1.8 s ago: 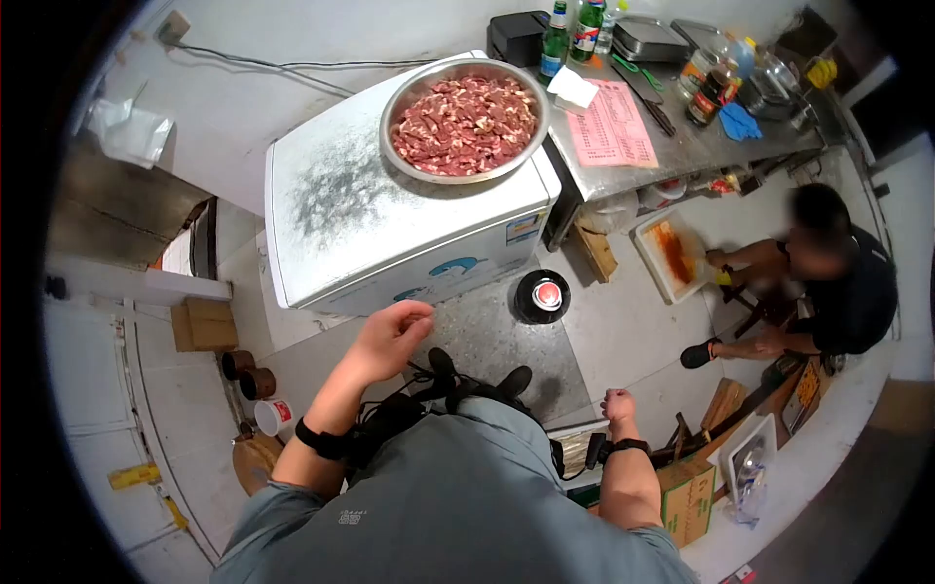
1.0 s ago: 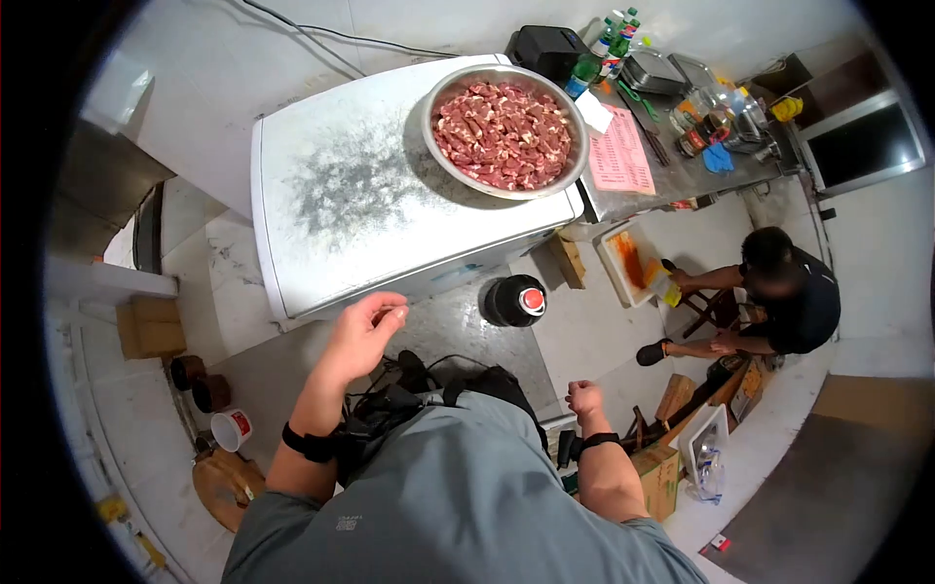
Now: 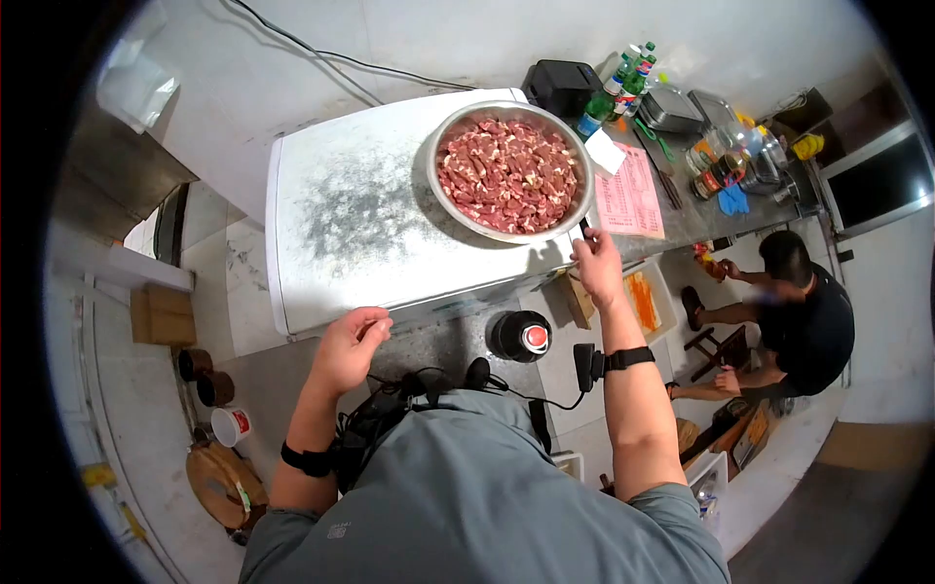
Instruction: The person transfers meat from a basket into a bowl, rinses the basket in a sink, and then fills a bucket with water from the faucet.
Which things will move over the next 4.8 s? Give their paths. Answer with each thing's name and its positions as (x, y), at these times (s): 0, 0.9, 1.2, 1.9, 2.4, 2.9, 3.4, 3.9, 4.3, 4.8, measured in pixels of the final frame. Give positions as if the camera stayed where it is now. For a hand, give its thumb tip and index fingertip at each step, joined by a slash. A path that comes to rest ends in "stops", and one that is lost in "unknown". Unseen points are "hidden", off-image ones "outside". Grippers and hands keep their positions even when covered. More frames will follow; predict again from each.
left hand: (383, 321)/(386, 313) (389, 315)/(393, 310) (408, 310)/(413, 306) (387, 332)/(385, 327) (266, 420)/(270, 412) (183, 489)/(186, 481) (176, 524)/(181, 523) (185, 561)/(191, 562) outside outside
right hand: (576, 239)/(584, 232) (576, 380)/(582, 383) (578, 387)/(579, 391) (559, 283)/(574, 256) (315, 341)/(312, 327) (104, 322)/(106, 327) (284, 312)/(288, 312) (179, 390)/(184, 386) (177, 464)/(172, 461) (213, 537)/(209, 535)

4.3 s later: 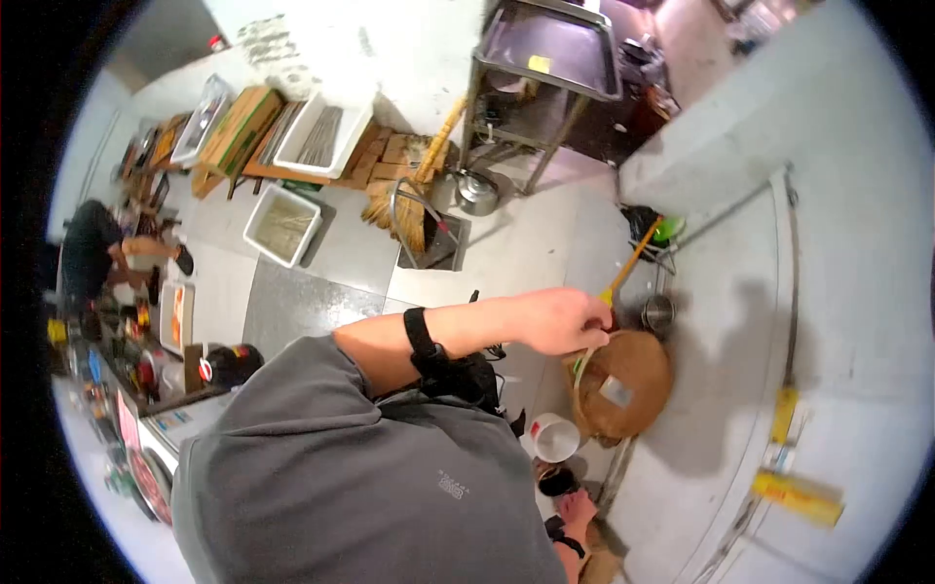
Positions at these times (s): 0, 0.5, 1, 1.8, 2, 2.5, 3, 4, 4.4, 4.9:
left hand: (601, 335)/(599, 322) (539, 191)/(532, 186) (509, 129)/(494, 132) (253, 336)/(254, 335) (228, 391)/(228, 387) (187, 435)/(190, 435) (139, 405)/(145, 409) (119, 418)/(122, 416) (111, 410)/(115, 408) (109, 398)/(113, 398)
right hand: (576, 485)/(575, 496) (632, 361)/(634, 367) (632, 222)/(643, 226) (478, 193)/(483, 197) (434, 200)/(440, 201) (325, 225)/(329, 225) (228, 243)/(235, 243) (196, 268)/(199, 270) (188, 265)/(191, 265) (185, 261)/(187, 261)

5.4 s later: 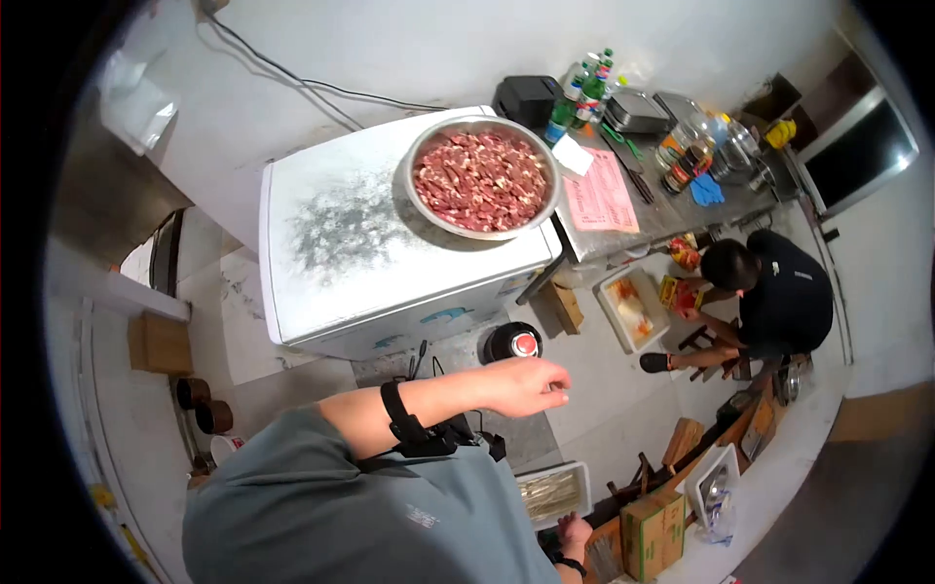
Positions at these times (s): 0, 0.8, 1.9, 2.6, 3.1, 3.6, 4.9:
left hand: (563, 397)/(562, 383) (555, 400)/(555, 385) (566, 397)/(568, 385) (566, 398)/(567, 386) (562, 400)/(565, 385) (563, 403)/(565, 391) outside
right hand: (571, 508)/(568, 513) (568, 508)/(565, 513) (567, 506)/(565, 509) (567, 503)/(564, 506) (570, 502)/(569, 507) (565, 511)/(563, 515) outside

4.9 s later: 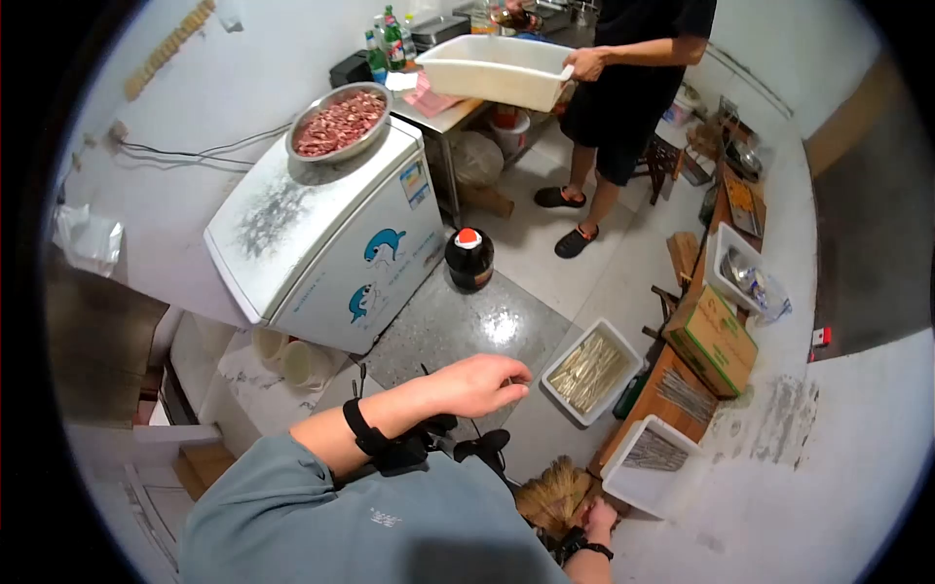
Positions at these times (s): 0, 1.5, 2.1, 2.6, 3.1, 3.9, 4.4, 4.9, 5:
left hand: (525, 390)/(525, 376) (556, 383)/(560, 374) (723, 329)/(715, 322) (771, 215)/(766, 217) (792, 148)/(790, 151) (709, 52)/(705, 54) (668, 13)/(665, 16) outside outside
right hand: (594, 496)/(591, 501) (573, 540)/(567, 546) (644, 498)/(636, 499) (714, 433)/(713, 435) (761, 353)/(756, 348) (758, 170)/(758, 171) (738, 109)/(736, 109) (709, 69)/(707, 69) (700, 52)/(699, 53)

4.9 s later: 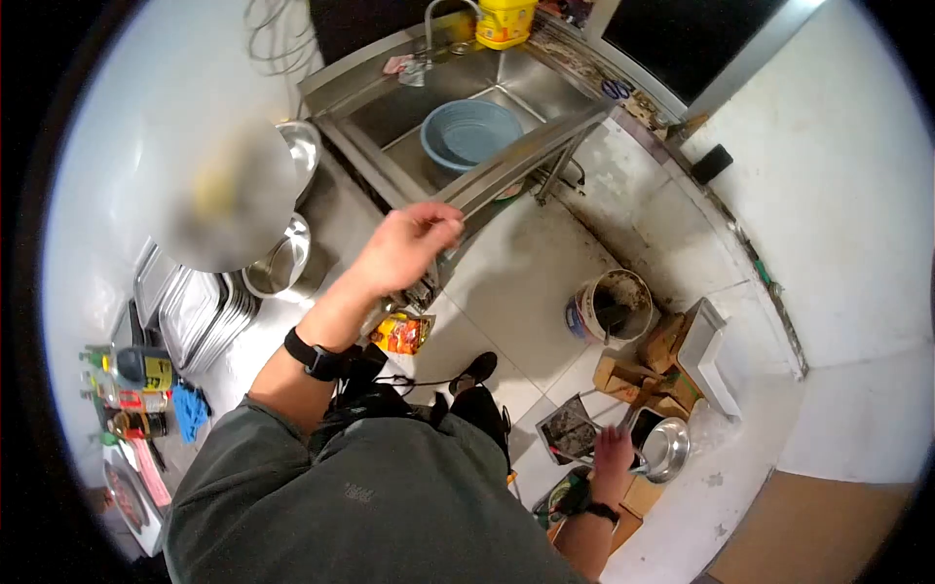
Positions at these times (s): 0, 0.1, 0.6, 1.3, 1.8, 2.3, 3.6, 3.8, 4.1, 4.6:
left hand: (455, 226)/(459, 222) (481, 174)/(482, 176) (493, 79)/(495, 84) (467, 51)/(471, 58) (438, 56)/(424, 52) (438, 53)/(434, 47) (491, 48)/(487, 60) (490, 37)/(490, 45) (477, 38)/(477, 50) (483, 35)/(483, 45)
right hand: (626, 425)/(619, 424) (636, 369)/(631, 375) (570, 158)/(574, 167) (502, 42)/(502, 46) (485, 20)/(482, 26) (479, 18)/(472, 21) (483, 42)/(479, 49) (479, 47)/(483, 54) (470, 44)/(467, 53) (482, 44)/(473, 54)

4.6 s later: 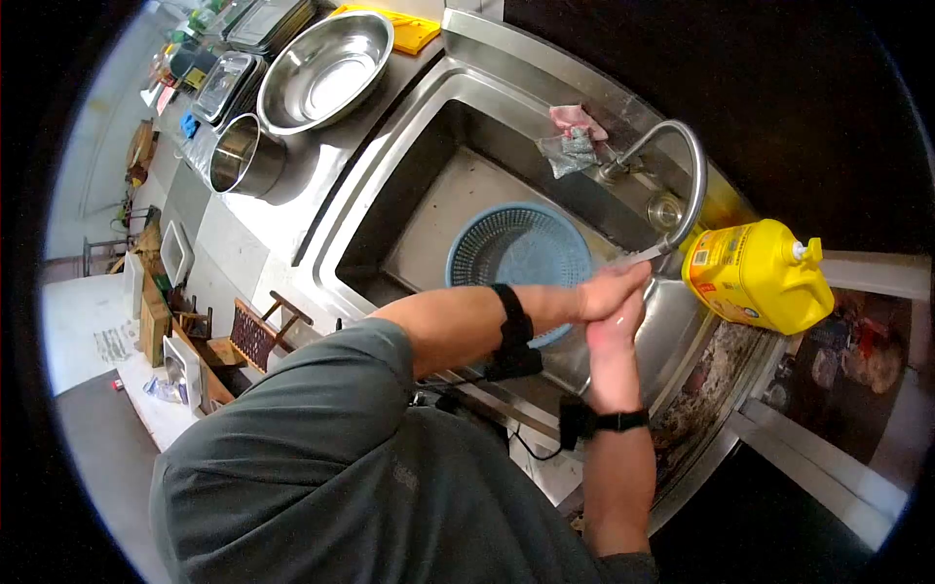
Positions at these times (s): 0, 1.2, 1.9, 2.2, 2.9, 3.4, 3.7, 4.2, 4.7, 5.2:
blue plastic colander basket: (519, 267) (522, 280) (604, 310) (613, 270) (591, 275) (549, 284) (583, 339) (634, 368) (633, 361) (621, 356)
left hand: (644, 264)/(644, 263) (625, 210)/(636, 199) (454, 259)/(455, 244) (438, 276)/(441, 260) (457, 316)/(459, 299) (425, 272)/(434, 274) (446, 285)/(454, 292) (501, 326)/(499, 326) (541, 314)/(544, 299) (557, 295)/(556, 266)
right hand: (641, 263)/(630, 248) (575, 311)/(587, 312) (655, 363)/(657, 349) (647, 355)/(661, 342) (630, 347)/(639, 337) (627, 348)/(620, 340) (660, 400)/(655, 391) (689, 440)/(688, 431) (645, 452)/(649, 442) (614, 445)/(623, 431)

